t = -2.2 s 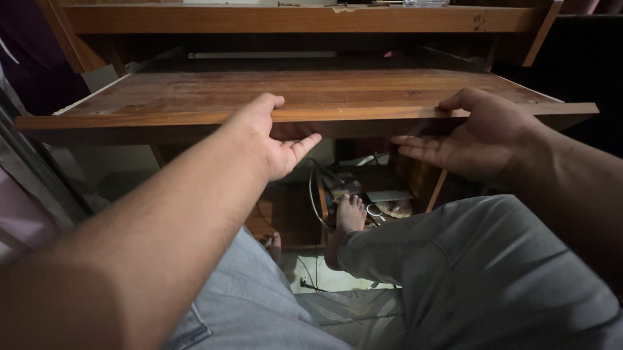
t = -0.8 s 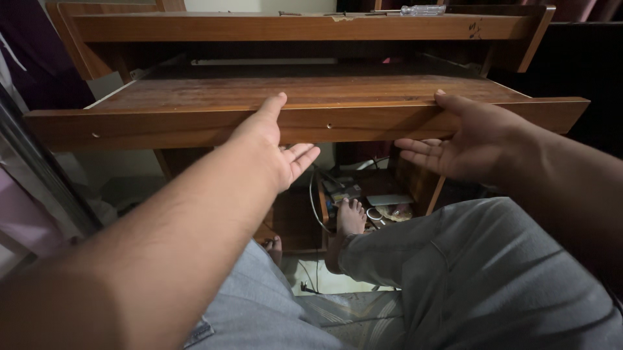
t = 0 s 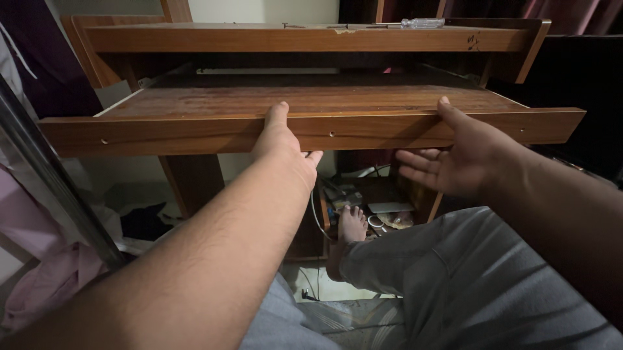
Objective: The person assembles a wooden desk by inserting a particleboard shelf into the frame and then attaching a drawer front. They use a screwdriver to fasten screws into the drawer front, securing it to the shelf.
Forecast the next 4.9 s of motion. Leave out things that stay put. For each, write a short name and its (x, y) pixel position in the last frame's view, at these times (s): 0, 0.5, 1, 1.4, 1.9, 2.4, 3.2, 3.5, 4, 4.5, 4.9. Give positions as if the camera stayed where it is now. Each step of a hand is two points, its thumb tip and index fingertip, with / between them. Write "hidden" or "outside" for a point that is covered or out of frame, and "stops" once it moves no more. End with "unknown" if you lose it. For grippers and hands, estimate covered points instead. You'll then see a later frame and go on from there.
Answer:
metal screw: (377, 26) (377, 26) (396, 11) (410, 0) (544, 86) (510, 98) (338, 145) (337, 145) hidden hidden hidden
left hand: (280, 100)/(279, 138) (280, 101)/(279, 133) (279, 100)/(282, 130) (280, 99)/(280, 133) (281, 99)/(282, 133) (281, 99)/(280, 131) (282, 99)/(282, 133) (282, 100)/(282, 135) (280, 97)/(281, 126) stops
right hand: (445, 99)/(442, 154) (431, 58)/(428, 66) (384, 20)/(389, 21) (427, 10)/(433, 17) (557, 99)/(564, 104) (497, 111)/(494, 112) (346, 151)/(337, 158) (344, 151)/(335, 158) (361, 116)/(352, 123) (340, 220)/(348, 204) (337, 226)/(353, 205)

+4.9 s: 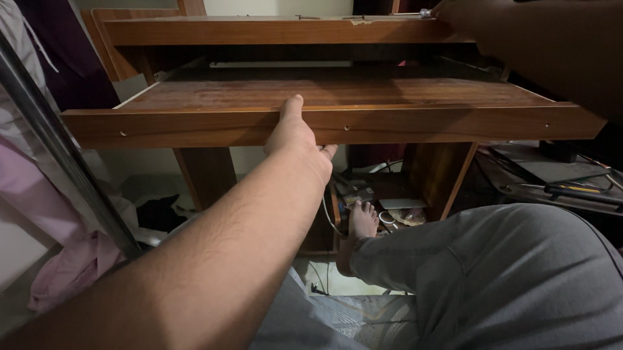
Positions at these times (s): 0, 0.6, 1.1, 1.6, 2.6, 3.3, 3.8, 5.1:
metal screw: (354, 17) (357, 15) outside (353, 134) (353, 127) (354, 128) (352, 141) (354, 139)
left hand: (294, 94)/(295, 123) (297, 94)/(301, 121) (294, 93)/(297, 119) (297, 95)/(296, 127) (298, 91)/(303, 124) (301, 96)/(306, 121) (299, 112)/(304, 118) (301, 108)/(314, 122)
right hand: (348, 223)/(364, 202) (369, 18)/(377, 19) (367, 11)/(368, 15) (355, 146)/(350, 152) (357, 133)/(347, 136) (355, 137)/(349, 142) (351, 147)/(344, 152) (356, 143)/(337, 154)

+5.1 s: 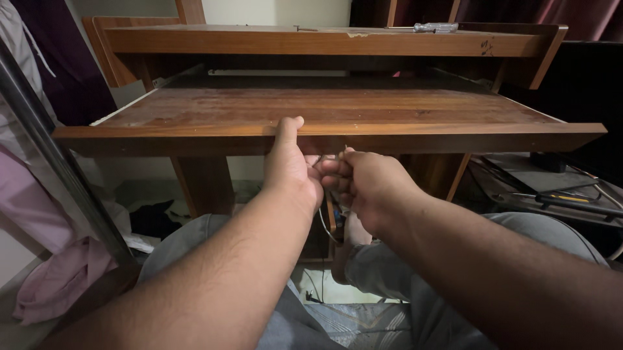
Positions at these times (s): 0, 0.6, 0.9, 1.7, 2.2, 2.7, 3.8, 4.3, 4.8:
long wooden drawer front: (331, 141) (336, 141) (340, 151) (339, 156) (320, 156) (329, 140) (333, 137) stops
metal screw: (347, 148) (349, 152) (348, 164) (349, 167) (348, 169) (348, 152) (347, 144) stops
left hand: (296, 116)/(308, 129) (297, 122)/(304, 128) (294, 136)/(301, 141) (297, 141)/(300, 141) (298, 136)/(300, 140) (295, 110)/(298, 137) (293, 106)/(295, 133) stops
right hand: (349, 150)/(331, 161) (352, 154)/(343, 165) (348, 170)/(347, 175) (355, 172)/(345, 182) (349, 175)/(349, 180) (346, 159)/(346, 163) (348, 150)/(353, 151) (346, 148)/(352, 148) (347, 147)/(342, 154)

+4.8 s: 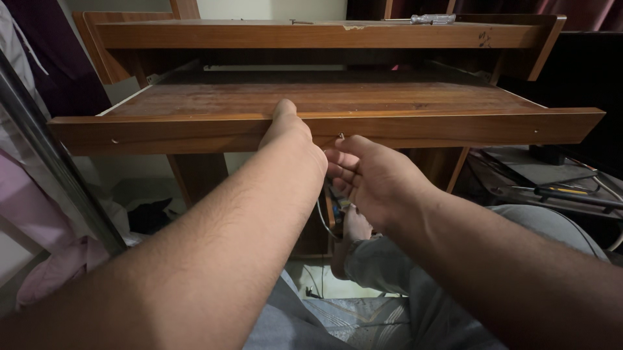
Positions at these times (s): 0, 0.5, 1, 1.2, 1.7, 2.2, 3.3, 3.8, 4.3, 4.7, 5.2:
right hand: (342, 142)/(337, 149) (341, 146)/(335, 151) (343, 142)/(334, 151) (343, 142)/(337, 150) (341, 140)/(336, 150) (343, 135)/(333, 148) (347, 132)/(338, 152) (351, 132)/(339, 146) (437, 30)/(433, 42) (452, 20)/(450, 5) (454, 23)/(452, 15)

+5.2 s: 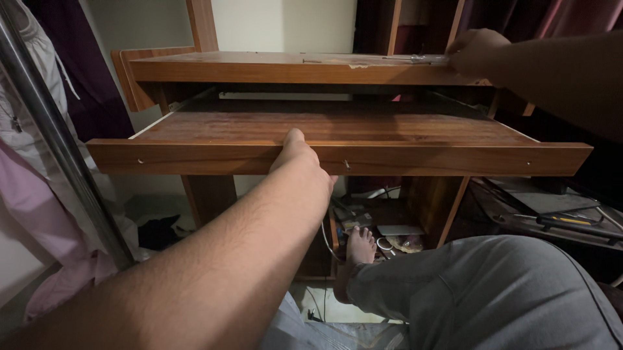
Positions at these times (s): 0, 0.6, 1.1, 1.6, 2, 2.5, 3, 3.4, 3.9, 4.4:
clear-handled screwdriver: (424, 59) (466, 22) (389, 204) (375, 210) (375, 210) (373, 202) (374, 207) (370, 205) stops
right hand: (453, 64)/(451, 57) (477, 35)/(479, 41) (398, 222)/(378, 225) (376, 220)/(369, 245) (373, 218)/(383, 252) (374, 191)/(371, 220) (371, 190)/(380, 218) (370, 198)/(378, 223) (371, 197)/(360, 220) (367, 195)/(372, 215)

